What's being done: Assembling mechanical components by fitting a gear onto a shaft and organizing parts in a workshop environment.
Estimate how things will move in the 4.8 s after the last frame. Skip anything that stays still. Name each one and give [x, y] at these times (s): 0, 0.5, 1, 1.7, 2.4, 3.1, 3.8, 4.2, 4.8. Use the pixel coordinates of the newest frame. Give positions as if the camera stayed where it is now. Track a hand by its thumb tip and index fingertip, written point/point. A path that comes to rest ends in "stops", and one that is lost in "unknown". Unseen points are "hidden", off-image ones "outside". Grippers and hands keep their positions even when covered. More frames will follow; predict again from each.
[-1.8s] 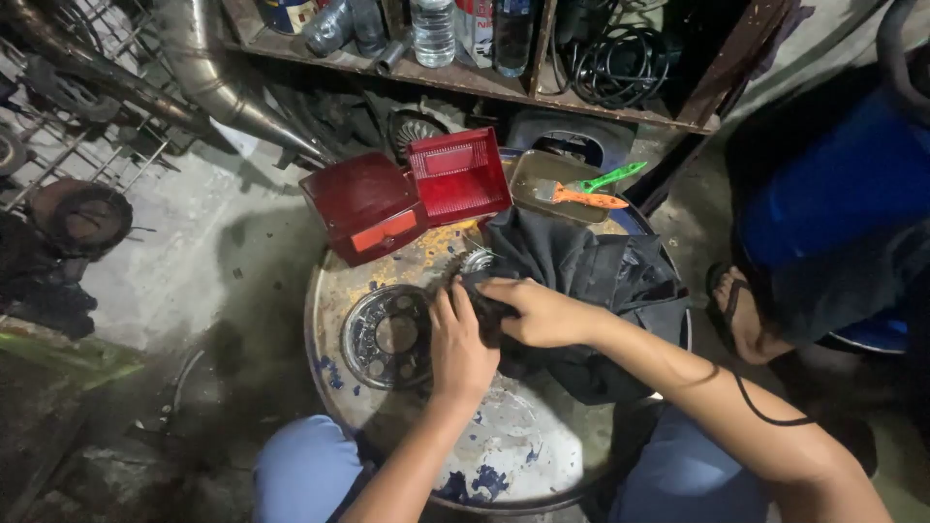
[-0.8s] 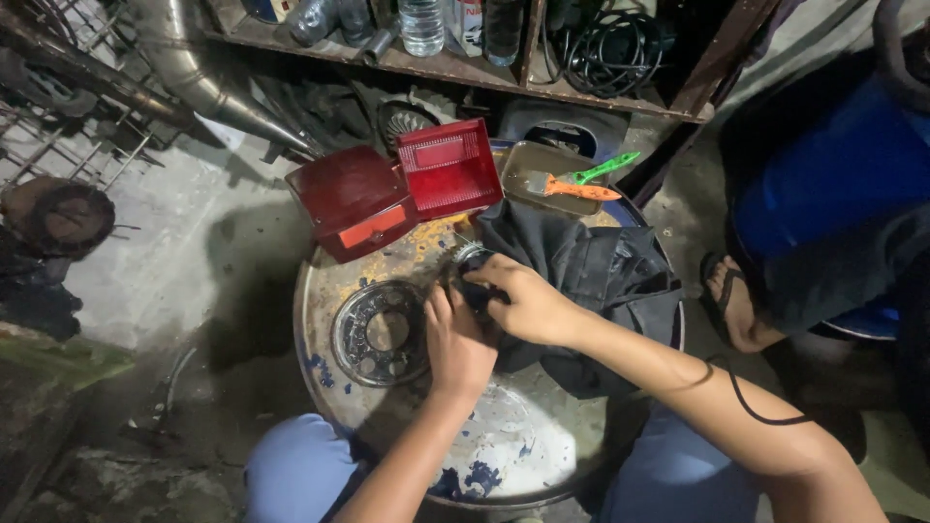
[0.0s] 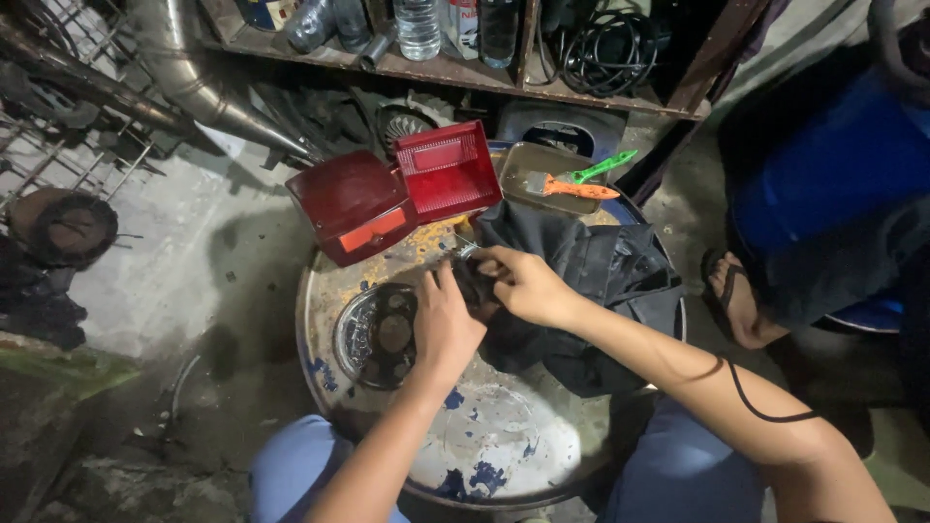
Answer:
left hand: [494, 307]/[444, 261] [486, 302]/[445, 266] [484, 299]/[445, 269] [488, 302]/[444, 272] [487, 303]/[442, 266] [453, 306]/[441, 264] [450, 309]/[440, 263] [456, 308]/[442, 262] [468, 311]/[450, 262]
right hand: [498, 286]/[476, 257] [491, 284]/[475, 250] [487, 281]/[472, 244] [496, 286]/[480, 264] [486, 287]/[469, 248] [490, 289]/[473, 252] [485, 298]/[468, 254] [491, 289]/[479, 258] [478, 287]/[466, 249]

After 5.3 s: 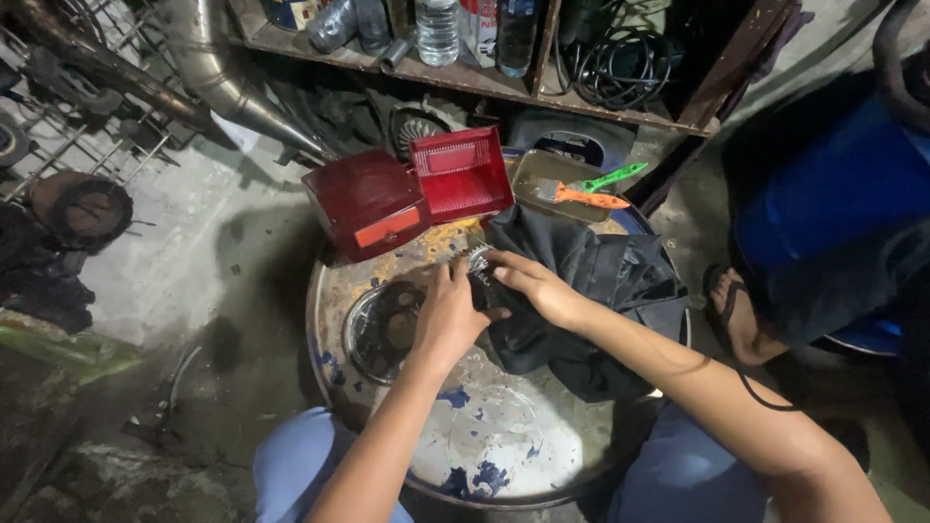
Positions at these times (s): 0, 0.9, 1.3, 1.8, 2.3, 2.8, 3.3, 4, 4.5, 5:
left hand: [505, 312]/[463, 260] [500, 312]/[458, 265] [504, 306]/[457, 272] [497, 304]/[452, 271] [484, 308]/[448, 269] [488, 306]/[448, 271] [492, 307]/[449, 270] [500, 312]/[459, 272] [506, 324]/[460, 274] [497, 321]/[459, 281]
right hand: [497, 268]/[480, 253] [499, 280]/[488, 246] [500, 280]/[493, 238] [500, 285]/[490, 246] [494, 296]/[486, 245] [499, 298]/[491, 246] [498, 296]/[492, 242] [503, 292]/[493, 249] [495, 292]/[491, 247] [491, 291]/[483, 252]

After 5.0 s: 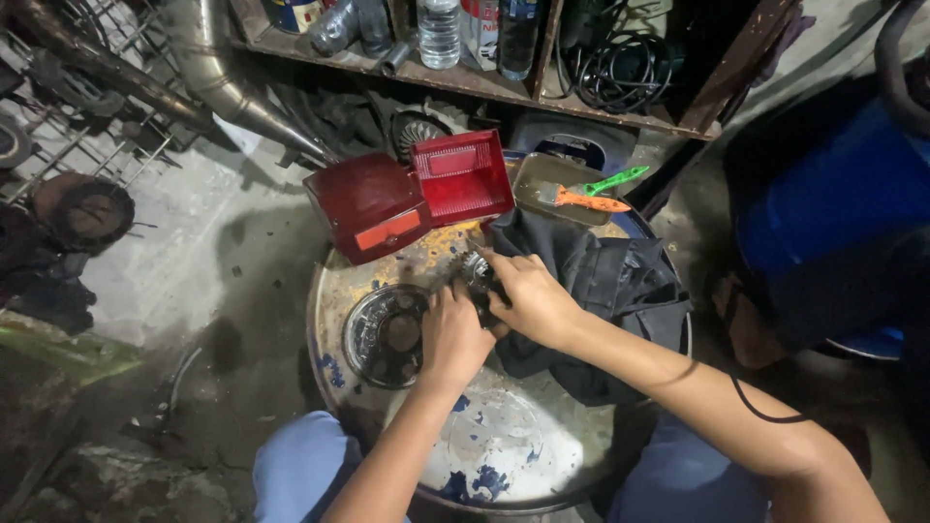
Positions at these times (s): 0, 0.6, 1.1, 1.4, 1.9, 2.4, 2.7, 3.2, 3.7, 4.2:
left hand: [498, 324]/[459, 284] [507, 327]/[464, 279] [510, 327]/[463, 273] [506, 328]/[455, 274] [501, 336]/[464, 289] [511, 325]/[465, 284] [517, 320]/[471, 282] [518, 319]/[472, 281] [514, 326]/[471, 281] [521, 320]/[471, 279]
right hand: [491, 295]/[484, 255] [506, 295]/[491, 268] [500, 299]/[491, 253] [506, 298]/[495, 257] [515, 300]/[491, 261] [508, 305]/[490, 255] [508, 301]/[497, 247] [499, 305]/[495, 251] [497, 298]/[490, 252] [496, 298]/[486, 249]

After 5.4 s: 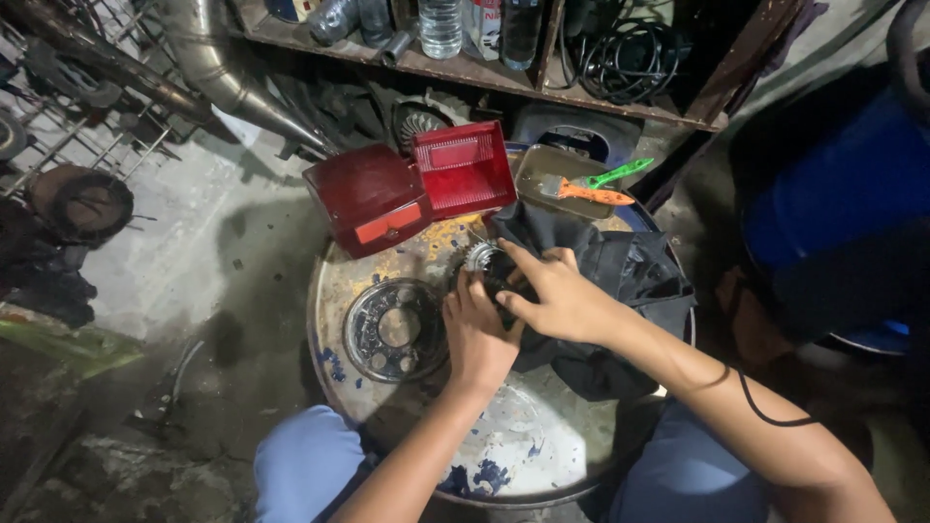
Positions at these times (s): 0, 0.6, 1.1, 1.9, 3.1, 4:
right hand: [504, 299]/[501, 244] [499, 311]/[487, 254] [499, 312]/[490, 255] [498, 300]/[490, 245] [505, 309]/[493, 254] [508, 321]/[494, 261]

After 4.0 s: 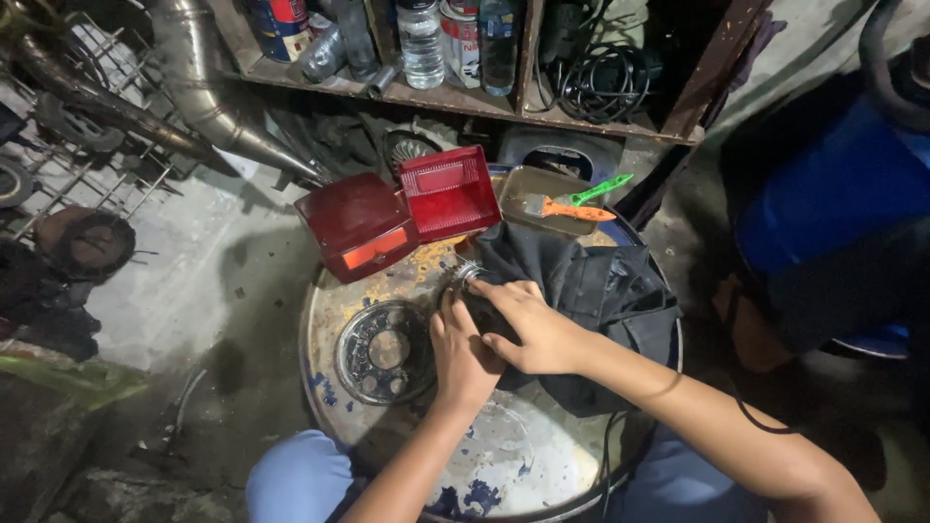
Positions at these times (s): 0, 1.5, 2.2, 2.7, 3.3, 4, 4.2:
left hand: [505, 331]/[462, 291] [503, 328]/[486, 286] [504, 332]/[468, 289] [501, 332]/[476, 297] stops
right hand: [488, 340]/[473, 282] [447, 320]/[447, 282] [454, 320]/[477, 272] [447, 319]/[476, 271] [457, 309]/[478, 268] [468, 320]/[473, 286] [460, 318]/[462, 281]

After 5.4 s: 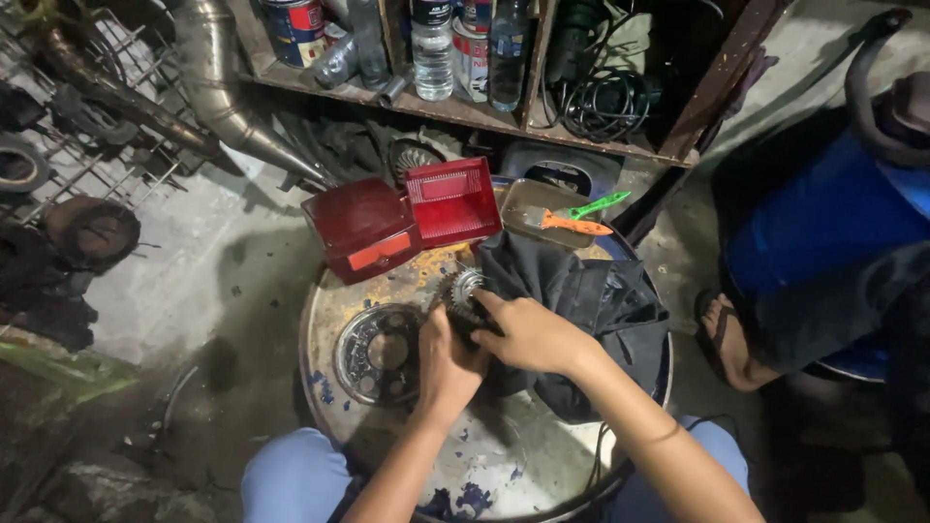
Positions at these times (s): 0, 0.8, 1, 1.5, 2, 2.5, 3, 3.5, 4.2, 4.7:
right hand: [478, 337]/[476, 299] [492, 313]/[483, 280] [490, 313]/[478, 276] [493, 312]/[481, 289] [491, 316]/[479, 285] [490, 322]/[482, 301] [489, 321]/[482, 287] [491, 320]/[499, 262] [477, 354]/[458, 305] [476, 352]/[452, 317]

